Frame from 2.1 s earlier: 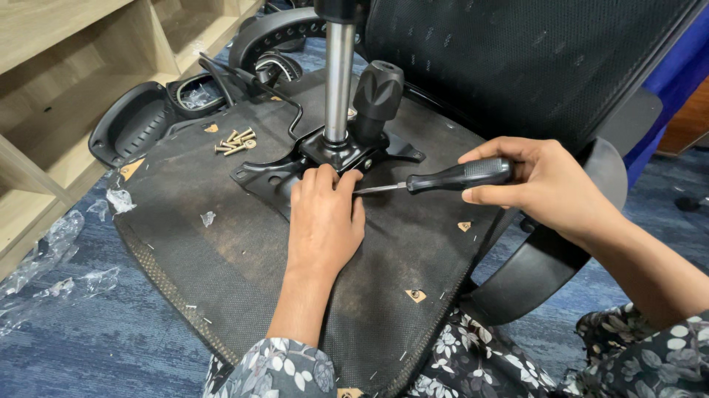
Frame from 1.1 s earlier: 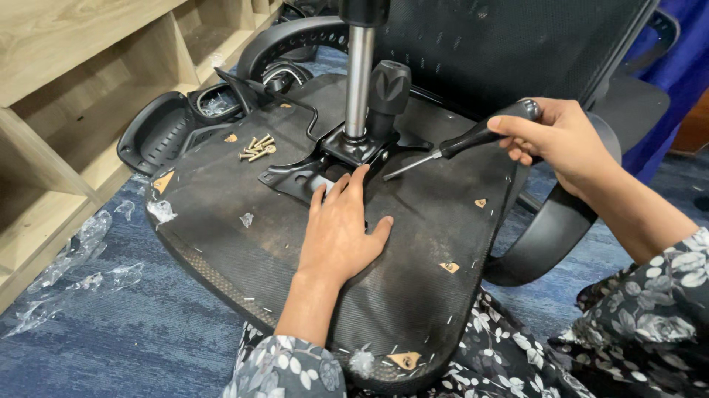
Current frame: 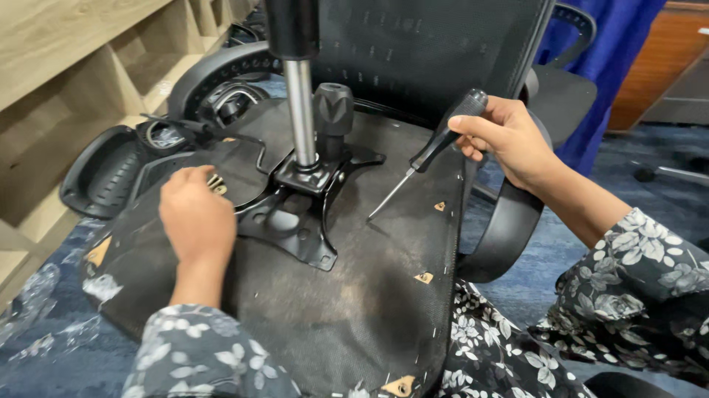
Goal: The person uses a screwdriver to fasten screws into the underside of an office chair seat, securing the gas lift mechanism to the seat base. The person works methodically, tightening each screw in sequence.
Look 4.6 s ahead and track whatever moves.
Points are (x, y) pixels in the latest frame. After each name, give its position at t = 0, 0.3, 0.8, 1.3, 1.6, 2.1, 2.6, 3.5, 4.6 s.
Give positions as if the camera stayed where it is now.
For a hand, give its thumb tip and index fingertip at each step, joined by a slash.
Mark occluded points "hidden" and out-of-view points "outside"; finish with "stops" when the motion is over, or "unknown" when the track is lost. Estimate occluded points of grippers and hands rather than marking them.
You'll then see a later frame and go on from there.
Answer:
black-handled screwdriver: (430, 153) (432, 148) (437, 146) (441, 145) (440, 143) (405, 158) (435, 188) (373, 226) (384, 232)
left hand: (208, 189)/(212, 170) (202, 203)/(211, 191) (205, 198)/(209, 193) (287, 198)/(296, 195) (318, 228)/(319, 214) (269, 213)/(275, 202) (197, 202)/(206, 194) (220, 219)/(219, 205) (222, 217)/(223, 206)
right hand: (457, 121)/(458, 126) (457, 118)/(461, 124) (466, 113)/(467, 120) (468, 110)/(471, 120) (468, 109)/(465, 117) (422, 121)/(414, 121) (455, 132)/(445, 153) (346, 246)/(353, 235) (354, 250)/(360, 246)

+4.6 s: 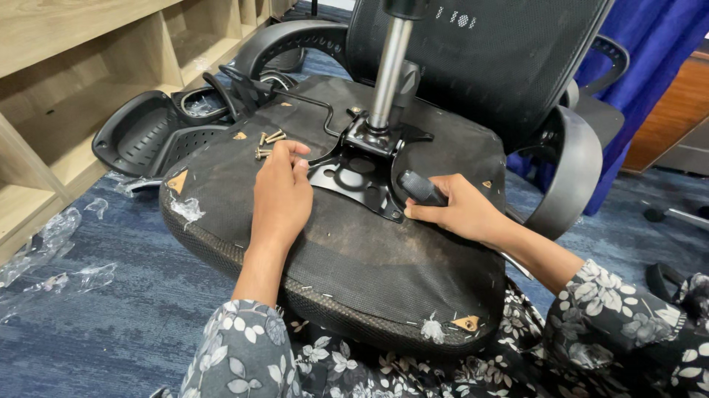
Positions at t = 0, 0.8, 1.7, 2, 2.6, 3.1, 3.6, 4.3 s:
black-handled screwdriver: (439, 201) (464, 209) (463, 216) (464, 216) (472, 148) (462, 110) (451, 112) (451, 113)
left hand: (302, 161)/(303, 152) (387, 182)/(387, 162) (397, 200)/(395, 191) (398, 199)/(397, 188) (395, 202)/(396, 194) (401, 202)/(397, 194) (399, 203)/(398, 194) (387, 207)/(404, 194)
right hand: (409, 213)/(413, 211) (416, 186)/(432, 195) (419, 190)/(425, 197) (419, 190)/(424, 196) (480, 86)/(457, 104) (485, 56)/(470, 57) (461, 69)/(451, 64) (459, 105)/(451, 72)

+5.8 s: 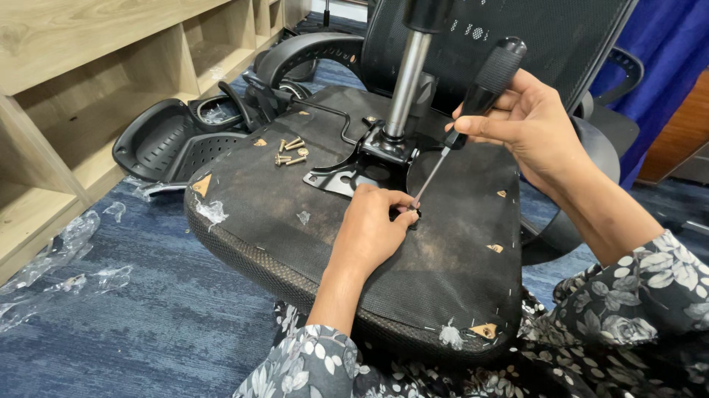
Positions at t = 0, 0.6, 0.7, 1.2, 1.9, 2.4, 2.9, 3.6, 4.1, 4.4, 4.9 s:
black-handled screwdriver: (464, 125) (457, 122) (454, 118) (449, 116) (452, 117) (468, 120) (480, 124) (490, 142) (513, 177) (517, 187) (519, 188)
left hand: (415, 217)/(412, 207) (414, 215)/(414, 205) (413, 215)/(413, 203) (413, 216)/(409, 204) (403, 213)/(412, 203) (411, 214)/(409, 200) (410, 211)/(413, 200) (400, 211)/(414, 205) (405, 218)/(415, 207) (409, 222)/(415, 205) (412, 226)/(411, 208)
right hand: (465, 122)/(466, 84) (464, 131)/(438, 110) (460, 127)/(437, 104) (443, 135)/(432, 117) (445, 134)/(435, 119) (462, 133)/(449, 122) (479, 132)/(465, 123) (493, 140)/(481, 136) (511, 181)/(512, 166) (513, 196)/(520, 181) (510, 198)/(517, 184)

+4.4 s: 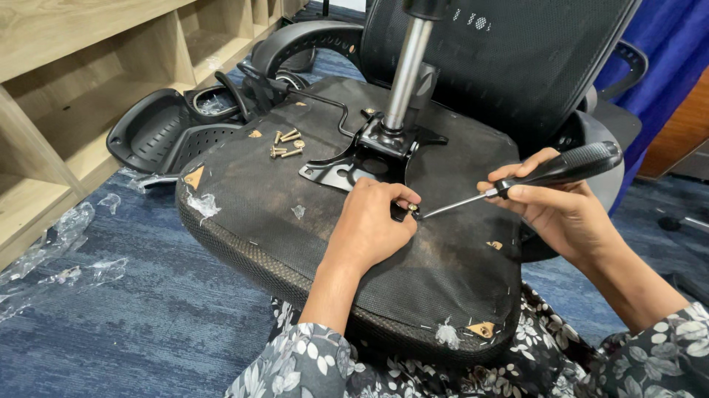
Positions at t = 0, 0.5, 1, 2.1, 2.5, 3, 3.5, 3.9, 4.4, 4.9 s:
black-handled screwdriver: (521, 182) (522, 184) (519, 181) (478, 119) (475, 115) (466, 119) (464, 114) (467, 116) (462, 114) (456, 114)
left hand: (409, 218)/(415, 201) (412, 222)/(411, 203) (412, 221)/(410, 202) (418, 216)/(414, 201) (413, 212)/(411, 182) (415, 212)/(410, 185) (416, 212)/(411, 195) (412, 202)/(417, 185) (417, 194)/(414, 188) (418, 192)/(414, 193)
right hand: (516, 192)/(524, 176) (513, 194)/(521, 180) (512, 186)/(521, 174) (469, 127)/(476, 105) (463, 124)/(474, 104) (451, 131)/(461, 101) (464, 135)/(444, 113) (449, 140)/(457, 105) (458, 134)/(434, 119) (431, 139)/(433, 111)

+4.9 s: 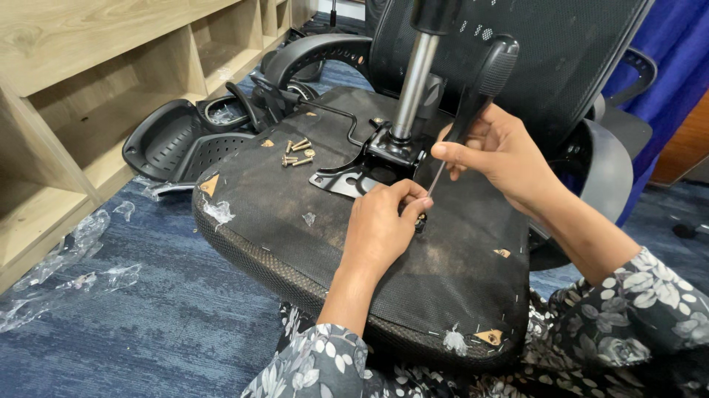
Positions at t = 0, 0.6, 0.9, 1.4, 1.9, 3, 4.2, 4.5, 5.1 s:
black-handled screwdriver: (464, 124) (458, 125) (458, 123) (469, 125) (470, 126) (479, 136) (474, 153) (459, 148) (460, 141)
left hand: (426, 200)/(422, 201) (432, 201)/(425, 193) (430, 197)/(424, 194) (429, 199)/(428, 189) (433, 203)/(427, 198) (432, 208)/(428, 204) (429, 215)/(431, 208) (430, 221)/(431, 210) (431, 221)/(430, 210)
right hand: (439, 149)/(441, 121) (444, 154)/(439, 125) (448, 151)/(432, 118) (451, 151)/(450, 123) (446, 149)/(447, 122) (471, 166)/(446, 141) (458, 179)/(436, 144) (444, 177)/(437, 160) (465, 163)/(442, 140)

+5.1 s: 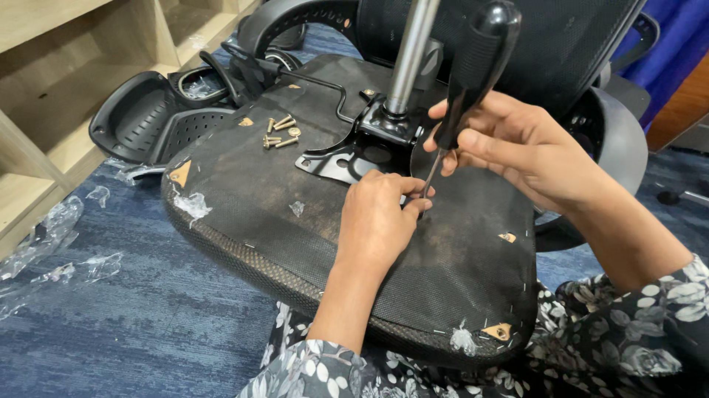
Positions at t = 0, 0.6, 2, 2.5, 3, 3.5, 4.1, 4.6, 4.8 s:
black-handled screwdriver: (459, 113) (461, 107) (474, 107) (480, 109) (477, 105) (473, 99) (464, 95) (464, 96) (479, 99)
right hand: (465, 139)/(438, 113) (442, 143)/(435, 99) (472, 131)/(453, 104) (452, 134)/(454, 112) (463, 134)/(456, 110) (475, 121)/(444, 88) (450, 123)/(446, 97) (457, 129)/(444, 111) (456, 132)/(452, 107)

